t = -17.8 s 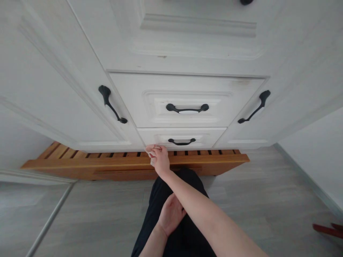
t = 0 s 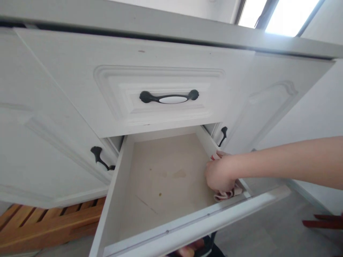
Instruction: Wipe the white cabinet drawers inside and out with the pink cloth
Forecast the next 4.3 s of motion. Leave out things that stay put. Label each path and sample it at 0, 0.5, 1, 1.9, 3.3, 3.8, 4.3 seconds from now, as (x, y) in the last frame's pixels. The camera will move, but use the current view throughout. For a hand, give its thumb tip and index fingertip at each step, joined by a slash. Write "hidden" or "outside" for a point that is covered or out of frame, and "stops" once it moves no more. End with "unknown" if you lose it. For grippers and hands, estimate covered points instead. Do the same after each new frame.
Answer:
pink cloth: hidden (259, 182) (180, 221) hidden hidden (205, 157) (192, 137)
white drawer with black handle: hidden hidden hidden (171, 208) (183, 191) (175, 163) (170, 145)

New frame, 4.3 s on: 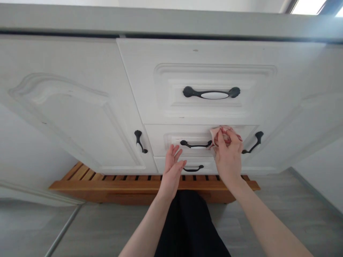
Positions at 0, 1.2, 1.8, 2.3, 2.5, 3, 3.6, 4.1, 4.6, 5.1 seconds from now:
pink cloth: (221, 136) (170, 150) (193, 155) (171, 130) (180, 134) (228, 135) (221, 155) (214, 142) (197, 143) (176, 153)
left hand: (181, 160)/(174, 145) (193, 201)/(192, 191) (178, 210)/(182, 206) stops
right hand: (219, 145)/(218, 131) (157, 158)/(147, 150) (182, 161)/(174, 154) (165, 141)/(155, 134) (176, 139)/(167, 134) (229, 135)/(225, 129) (223, 160)/(220, 151) (220, 145)/(214, 136) (174, 148)/(171, 137) (166, 162)/(158, 154)

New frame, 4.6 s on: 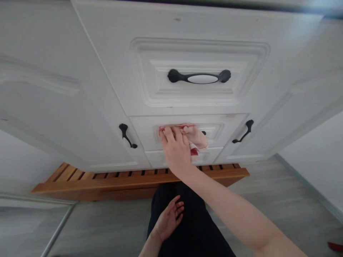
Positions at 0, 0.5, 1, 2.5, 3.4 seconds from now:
pink cloth: (189, 135) (168, 146) (215, 143) (222, 139) (203, 153)
right hand: (164, 141)/(161, 130) (158, 155)/(148, 148) (204, 149)/(196, 143) (223, 144)/(222, 134) (206, 157)/(203, 149)

